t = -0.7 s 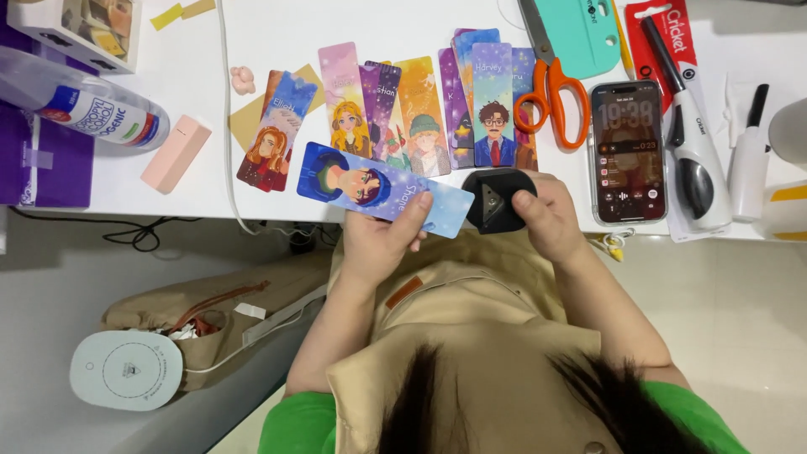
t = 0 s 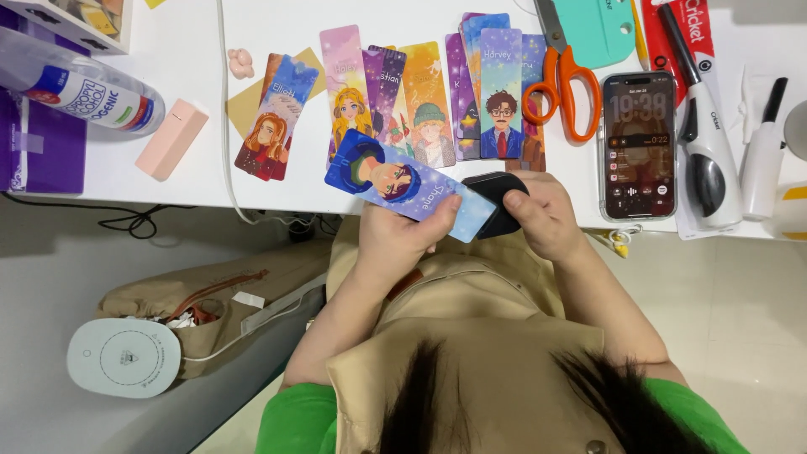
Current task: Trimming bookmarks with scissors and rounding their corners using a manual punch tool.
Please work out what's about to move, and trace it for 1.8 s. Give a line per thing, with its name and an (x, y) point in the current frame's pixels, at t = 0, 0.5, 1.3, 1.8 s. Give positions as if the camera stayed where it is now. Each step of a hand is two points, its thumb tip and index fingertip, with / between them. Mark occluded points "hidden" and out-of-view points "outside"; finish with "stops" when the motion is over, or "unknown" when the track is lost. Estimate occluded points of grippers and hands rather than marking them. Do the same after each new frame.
blue bookmark with dark-haired character (Shane): (409, 185) (413, 183) (270, 123) (343, 142)
black corner rounder punch: (497, 204) (529, 186) (547, 147) (542, 152)
left hand: (456, 198)/(439, 227) (455, 198)/(435, 225) (301, 158)/(234, 121) (345, 92)/(337, 101)
right hand: (509, 189)/(514, 222) (546, 173)/(542, 203) (546, 160)/(567, 118) (546, 157)/(560, 124)

